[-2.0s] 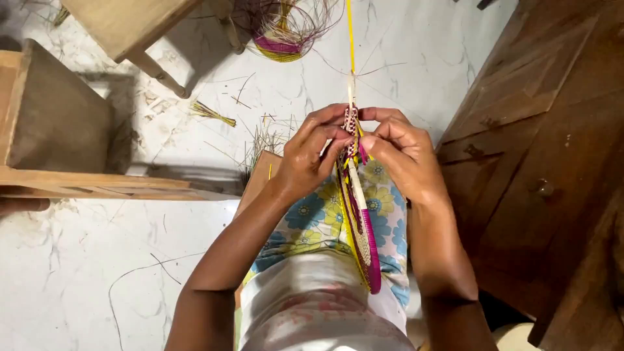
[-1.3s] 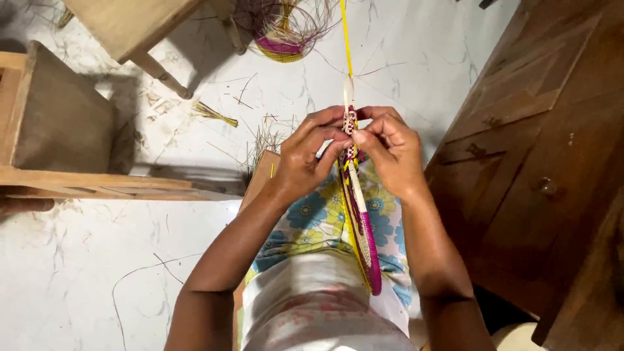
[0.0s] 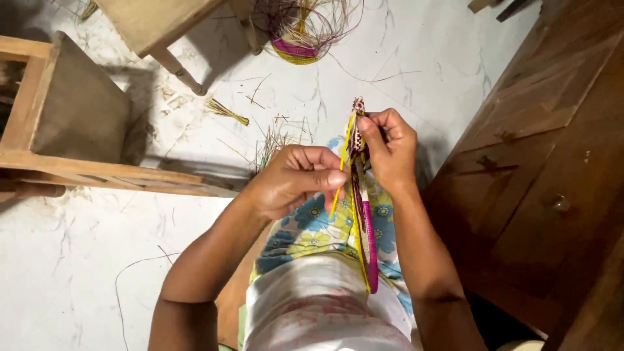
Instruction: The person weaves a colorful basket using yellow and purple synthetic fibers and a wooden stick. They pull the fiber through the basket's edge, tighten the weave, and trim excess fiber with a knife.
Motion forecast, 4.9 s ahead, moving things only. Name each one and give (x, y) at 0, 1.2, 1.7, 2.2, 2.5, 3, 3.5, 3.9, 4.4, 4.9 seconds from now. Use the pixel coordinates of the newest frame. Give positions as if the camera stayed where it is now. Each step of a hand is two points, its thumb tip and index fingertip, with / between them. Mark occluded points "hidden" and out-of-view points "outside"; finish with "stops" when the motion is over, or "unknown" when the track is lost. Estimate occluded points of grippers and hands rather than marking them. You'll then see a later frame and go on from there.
thin wooden stick: hidden hidden hidden hidden hidden (380, 114) (382, 107) (389, 101) (404, 89) (406, 98)
yellow fiber strand: (342, 164) (337, 67) (338, 68) (345, 66) (348, 69) (333, 79) (343, 83) (364, 79) (382, 81) (395, 90)
left hand: (341, 180)/(344, 180) (348, 87)/(345, 94) (351, 91)/(350, 92) (355, 89)/(346, 91) (356, 97)/(346, 98) (350, 102)/(349, 100) (355, 109)/(350, 115) (371, 108)/(363, 110) (378, 132)/(378, 123) (390, 128)/(381, 117)
right hand: (363, 119)/(371, 135) (356, 123)/(365, 139) (356, 125)/(365, 139) (358, 127)/(368, 142) (360, 134)/(361, 144) (376, 126)/(368, 136) (379, 116)/(374, 131) (387, 111)/(384, 128) (401, 100)/(390, 114) (404, 107)/(396, 120)

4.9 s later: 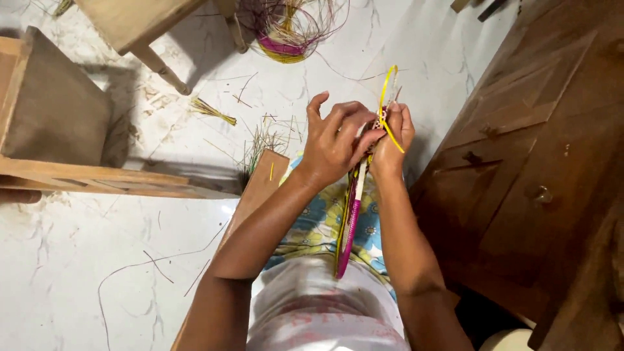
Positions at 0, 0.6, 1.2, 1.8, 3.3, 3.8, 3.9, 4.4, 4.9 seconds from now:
thin wooden stick: (397, 96) (398, 96) (401, 99) (401, 99) (403, 100) (405, 101) (402, 101) (421, 97) (415, 80)
yellow fiber strand: (385, 88) (387, 84) (398, 92) stops
left hand: (382, 125)/(374, 114) (390, 114)/(384, 105) (388, 110)/(386, 111) (394, 111)/(387, 111) (387, 143)/(385, 131) (384, 157)/(370, 137) (390, 156)/(372, 135) (372, 136)/(376, 133) (384, 129)/(382, 159)
right hand: (394, 105)/(387, 118) (394, 104)/(385, 118) (395, 106)/(384, 120) (395, 107)/(387, 121) (398, 109)/(391, 122) (400, 109)/(390, 121) (399, 111)/(389, 120) (415, 104)/(409, 101) (416, 81)/(395, 90)

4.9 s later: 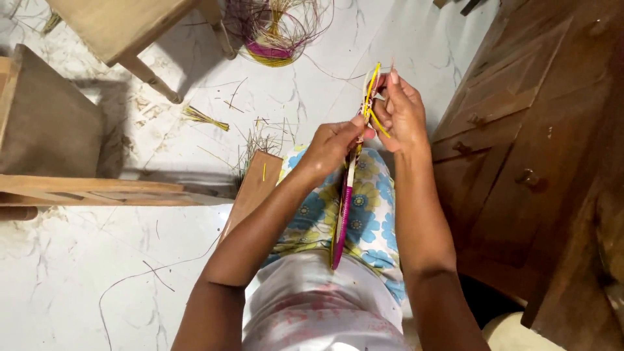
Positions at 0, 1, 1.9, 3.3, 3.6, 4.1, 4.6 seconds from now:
woven purple, cream and yellow fan: (347, 189) (344, 191) (338, 195) (351, 184) (359, 187) (360, 188) (365, 190)
thin wooden stick: (393, 70) (381, 65) (363, 86) hidden (430, 108) (476, 114) (447, 127)
yellow fiber strand: (373, 83) (359, 108) (341, 131) (366, 126) (372, 130) (379, 131) (388, 132)
left hand: (365, 118)/(366, 148) (346, 159)/(349, 166) (338, 169)/(328, 179) (383, 91)/(388, 86) (399, 95)/(402, 90) (380, 112)/(392, 93) (391, 116)/(394, 103)
right hand: (394, 71)/(375, 81) (368, 78)/(370, 90) (333, 110)/(340, 89) (420, 123)/(413, 108) (432, 124)/(431, 110) (455, 112)/(451, 109) (424, 113)/(435, 116)

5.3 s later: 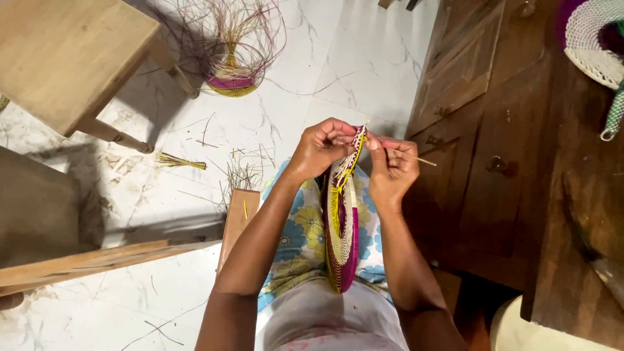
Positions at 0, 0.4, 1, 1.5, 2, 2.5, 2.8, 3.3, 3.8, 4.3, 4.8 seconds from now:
thin wooden stick: (402, 154) (403, 155) (405, 158) (403, 160) (397, 163) (406, 146) (402, 142) (399, 140) (394, 137) stops
yellow fiber strand: (355, 158) (356, 158) (358, 157) (359, 156) (358, 157) (357, 156) (353, 158) (350, 157) (345, 157) stops
left hand: (356, 151)/(355, 131) (355, 150)/(357, 131) (364, 127)/(364, 122) (364, 123)/(365, 122) (365, 123)/(366, 121) (361, 120)/(360, 117) (360, 135)/(361, 134) (334, 106)/(339, 101) (328, 130)/(322, 123) (331, 130)/(324, 125) (326, 129)/(320, 125)
right hand: (374, 140)/(385, 145) (377, 139)/(385, 145) (379, 140)/(388, 147) (378, 140)/(386, 148) (377, 138)/(384, 147) (374, 131)/(383, 135) (373, 131)/(378, 134) (371, 130)/(376, 133) (367, 128)/(372, 131) stops

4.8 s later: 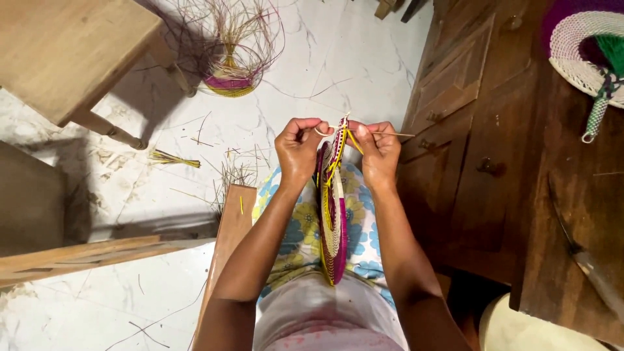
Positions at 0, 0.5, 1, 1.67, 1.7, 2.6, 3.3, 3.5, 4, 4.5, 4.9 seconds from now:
thin wooden stick: (386, 134) (375, 137) (391, 122) (404, 165) (404, 165) (356, 133) (400, 126) (375, 124) (370, 129) (358, 125) (360, 116)
yellow fiber strand: (339, 152) (334, 149) (331, 148) (331, 154) (331, 154) (332, 157) (314, 128) (299, 124) (321, 136) (321, 152) (323, 156)
left hand: (326, 124)/(320, 120) (333, 129)/(326, 124) (334, 145)/(324, 119) (327, 132)/(328, 124) (327, 131)/(329, 125) (332, 138)/(332, 122) (325, 128)/(323, 124) (316, 123)/(319, 121) (330, 137)/(317, 119) (324, 137)/(313, 120) (323, 137)/(311, 123)
right hand: (362, 126)/(367, 127) (353, 134)/(361, 134) (361, 126)/(363, 126) (362, 178)/(368, 175) (358, 183)/(364, 179) (337, 151)/(343, 152) (366, 130)/(374, 127) (350, 122)/(356, 123) (342, 122)/(349, 124) (334, 119)/(344, 121) (331, 116)/(342, 116)

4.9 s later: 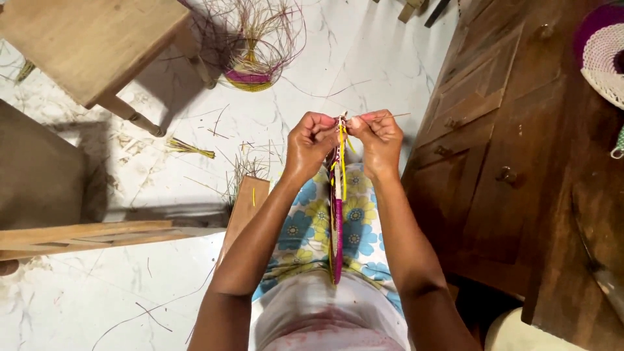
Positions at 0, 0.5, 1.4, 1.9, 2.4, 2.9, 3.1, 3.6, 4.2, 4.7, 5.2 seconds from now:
woven purple, cream and yellow fan: (336, 205) (335, 204) (334, 202) (335, 201) (334, 201) (333, 201) (333, 202) (333, 203) (332, 203) (329, 202) (323, 210)
thin wooden stick: (382, 118) (380, 117) (378, 115) (380, 114) (380, 115) (379, 114) (379, 114) (380, 114) (376, 106) (405, 105) (440, 118)
yellow fiber strand: (342, 156) (332, 118) (321, 122) (323, 123) (323, 125) (322, 125) (322, 125) (327, 132) (332, 126) (361, 115) (379, 130)
left hand: (344, 137)/(333, 121) (326, 112)/(328, 111) (316, 125)/(312, 119) (318, 126)/(314, 121) (320, 128)/(315, 123) (319, 129)/(316, 123) (318, 130)/(315, 125) (326, 129)/(320, 126) (341, 138)/(328, 116) (328, 126)/(325, 116) (339, 119)/(345, 104)
right hand: (354, 117)/(364, 117) (355, 117)/(364, 118) (355, 113)/(363, 114) (356, 112)/(364, 112) (356, 112)/(365, 112) (358, 112)/(365, 112) (357, 112)/(365, 112) (360, 118)/(366, 117) (352, 118)/(353, 116) (389, 108)/(389, 107) (412, 114)/(422, 112)

